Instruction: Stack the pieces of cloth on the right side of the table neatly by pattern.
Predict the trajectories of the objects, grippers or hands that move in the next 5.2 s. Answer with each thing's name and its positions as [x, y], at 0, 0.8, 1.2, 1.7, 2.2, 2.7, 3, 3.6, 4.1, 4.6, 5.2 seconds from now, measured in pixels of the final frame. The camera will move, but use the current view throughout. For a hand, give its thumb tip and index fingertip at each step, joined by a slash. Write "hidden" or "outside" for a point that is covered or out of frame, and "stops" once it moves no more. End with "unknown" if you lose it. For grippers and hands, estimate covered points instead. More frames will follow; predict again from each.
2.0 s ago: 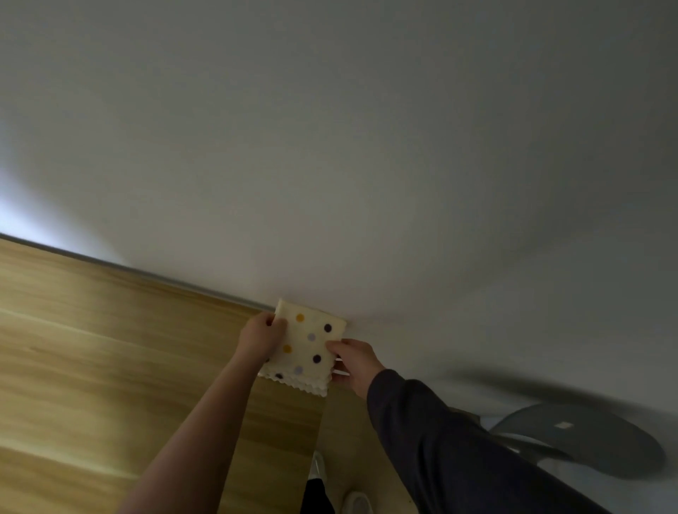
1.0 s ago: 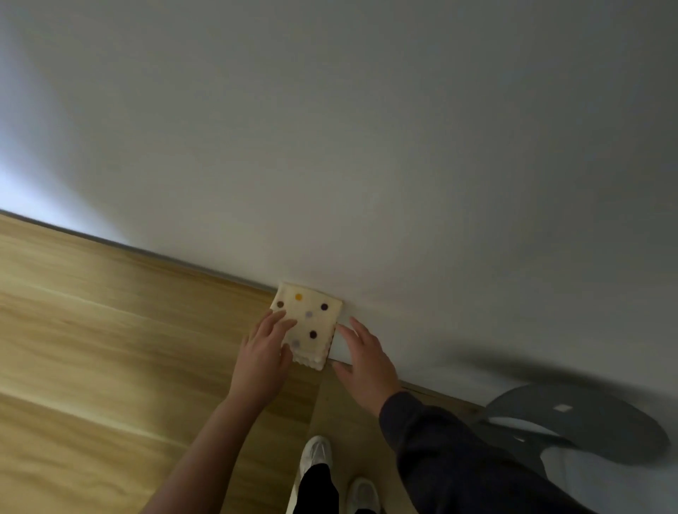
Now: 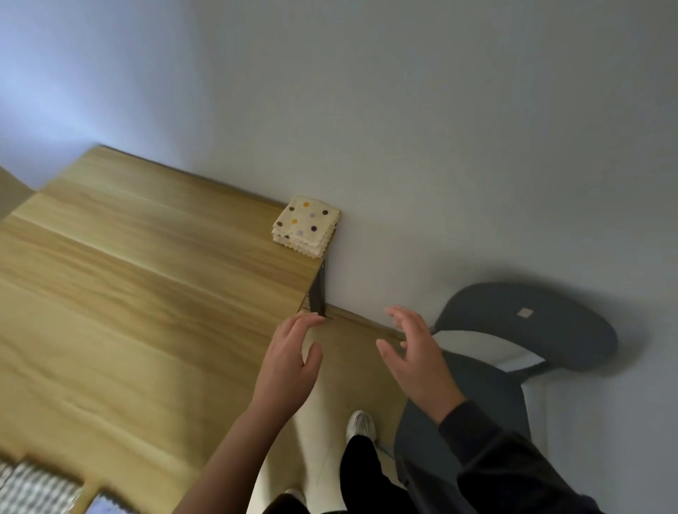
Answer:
cream polka-dot cloth: hidden outside outside outside outside outside outside outside outside [263, 346] [301, 228]
gray speckled cloth: hidden outside outside outside outside outside outside outside outside [363, 382] [377, 272]
left hand: [313, 342]/[322, 319] outside outside outside outside outside outside outside outside [248, 330]/[255, 328] [289, 212]/[292, 215]
right hand: [377, 339]/[383, 306] outside/[259, 513] outside outside outside outside outside outside outside [378, 368]/[366, 364] [390, 254]/[377, 257]

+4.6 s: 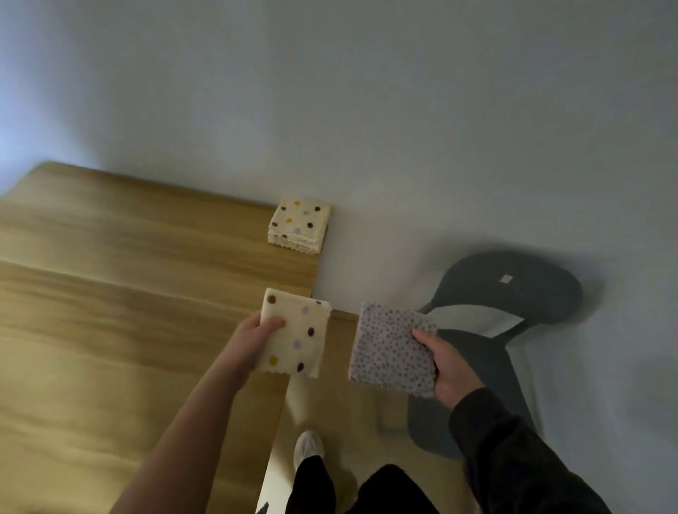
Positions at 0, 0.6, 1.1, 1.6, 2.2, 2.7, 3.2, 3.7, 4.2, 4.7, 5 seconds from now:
cream polka-dot cloth: [293, 333] [302, 221] [303, 219] [305, 211] stops
gray speckled cloth: [394, 350] [385, 251] [369, 246] [327, 223] [238, 210] [245, 214] stops
left hand: [281, 318]/[286, 315] [292, 205]/[293, 207] [293, 201]/[293, 205] [287, 186]/[291, 191] [219, 202]/[223, 208] [226, 205]/[226, 213] [228, 206]/[215, 198] [280, 271]/[280, 258] [293, 423]/[298, 412] outside outside
right hand: [410, 332]/[395, 332] [396, 232]/[384, 237] [379, 226]/[368, 232] [337, 203]/[326, 211] [253, 192]/[249, 201] [246, 194]/[253, 208] [263, 175]/[265, 192] [347, 243]/[338, 245] [393, 371]/[374, 357] outside outside

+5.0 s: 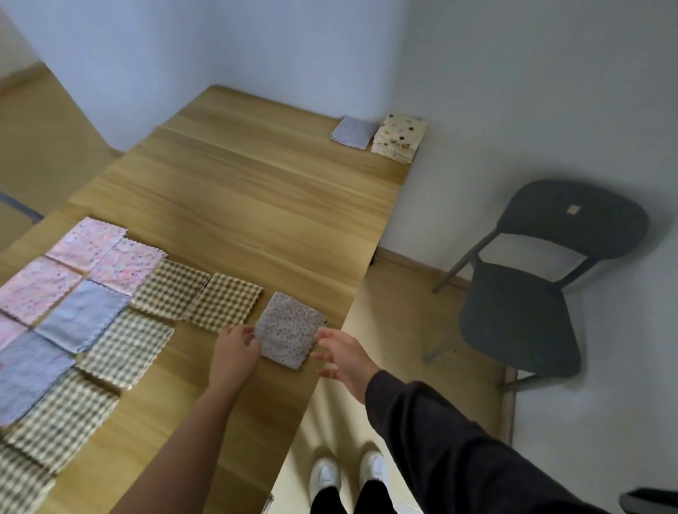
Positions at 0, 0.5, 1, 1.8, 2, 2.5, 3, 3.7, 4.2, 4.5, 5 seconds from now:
gray speckled cloth with red patch: [289, 330] [286, 328] [308, 354] [190, 385] [133, 410] [96, 438] [71, 452] [207, 382] [377, 314] [410, 256] [427, 184]
gray speckled cloth with red patch: hidden outside outside outside outside outside outside [139, 400] [302, 318] [346, 270] [389, 191]
left hand: [254, 341]/[250, 329] [208, 336]/[202, 321] [284, 358]/[272, 354] [23, 410]/[30, 404] outside outside outside [75, 422]/[81, 410] [316, 327]/[306, 312] [358, 259]/[361, 251] [416, 153]/[415, 151]
right hand: [321, 339]/[313, 331] [296, 346]/[287, 334] [320, 355]/[341, 338] [183, 386]/[191, 373] [123, 414]/[128, 396] [81, 441]/[93, 421] [55, 456]/[59, 440] [198, 386]/[198, 376] [390, 306]/[373, 304] [427, 241]/[404, 245] [439, 167]/[428, 168]

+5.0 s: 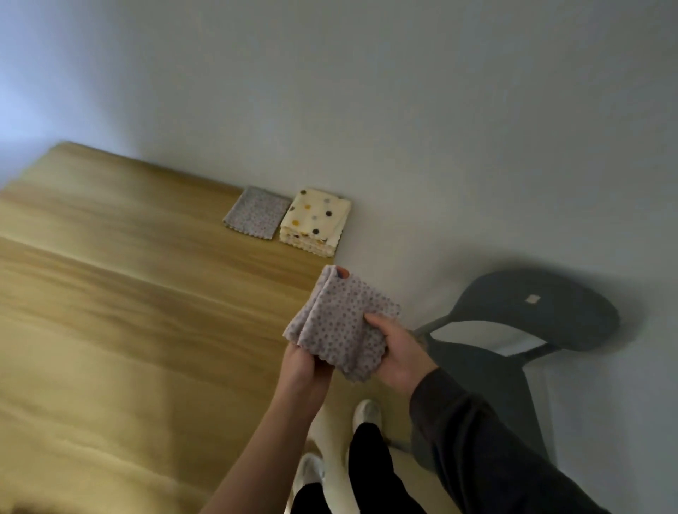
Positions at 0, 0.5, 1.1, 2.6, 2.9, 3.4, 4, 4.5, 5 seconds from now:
gray speckled cloth with red patch: [349, 323] [349, 263] [261, 215] [265, 205] [259, 206] stops
gray speckled cloth with red patch: [304, 315] [306, 270] hidden hidden hidden hidden hidden hidden hidden
left hand: [320, 311]/[323, 290] [310, 236]/[330, 244] [237, 192]/[241, 198] [245, 193]/[238, 176] [256, 230]/[249, 215] [302, 349]/[295, 327] outside outside outside
right hand: [360, 315]/[345, 312] [360, 241]/[348, 245] [266, 199]/[263, 193] [267, 204]/[270, 176] [302, 231]/[302, 198] [349, 343]/[351, 300] outside outside outside

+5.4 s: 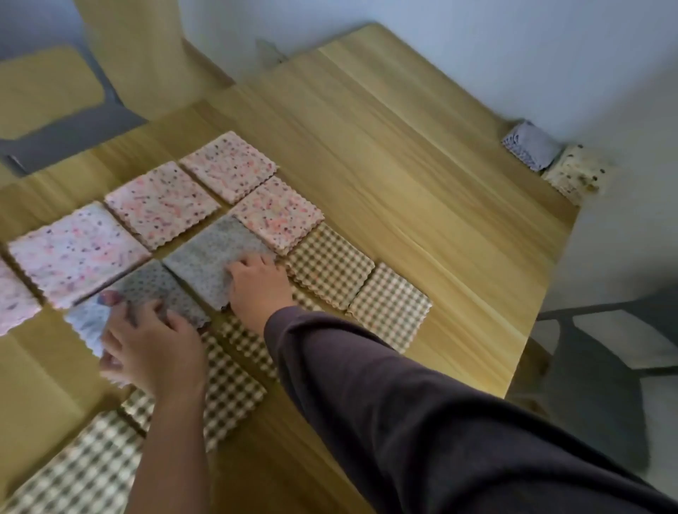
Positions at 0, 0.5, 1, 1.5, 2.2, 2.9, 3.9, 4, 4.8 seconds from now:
gray speckled cloth with red patch: [138, 305] [157, 312] [165, 303] [340, 315] [605, 378] [615, 296] hidden hidden hidden
pale gray speckled cloth: [215, 260] [210, 270] [218, 254] [419, 305] outside outside [611, 195] [595, 182] [531, 152]
left hand: [166, 317]/[156, 310] [148, 322]/[62, 334] [154, 311]/[120, 316] [367, 312]/[350, 300] outside outside [631, 155]/[636, 160] [614, 145]/[625, 150] [539, 118]/[525, 122]
right hand: [236, 279]/[232, 271] [224, 275]/[243, 233] [227, 269]/[234, 247] [456, 303]/[437, 276] outside outside [674, 173]/[655, 175] [645, 166]/[638, 166] [571, 134]/[580, 122]

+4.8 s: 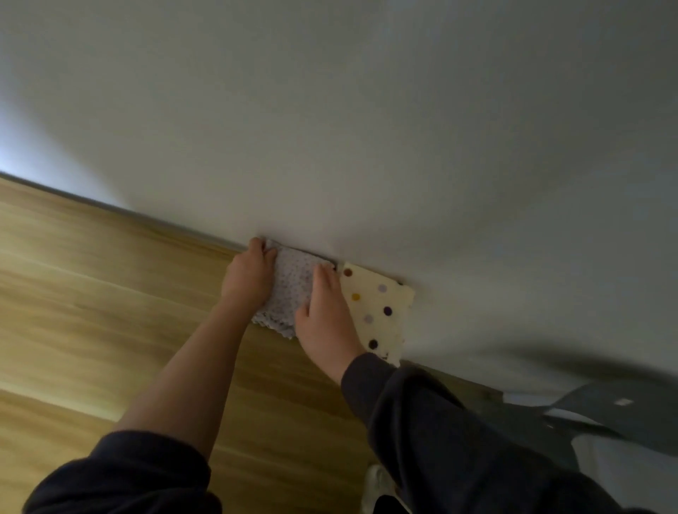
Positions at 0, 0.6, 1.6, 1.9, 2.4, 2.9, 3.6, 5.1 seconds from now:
pale gray speckled cloth: [293, 289] [288, 281] [286, 275] [286, 275] [286, 275] [286, 275] [286, 275] hidden
left hand: [271, 248]/[260, 252] [251, 280]/[244, 261] outside outside outside unknown
right hand: [303, 297]/[318, 255] [287, 316]/[292, 274] outside outside outside unknown

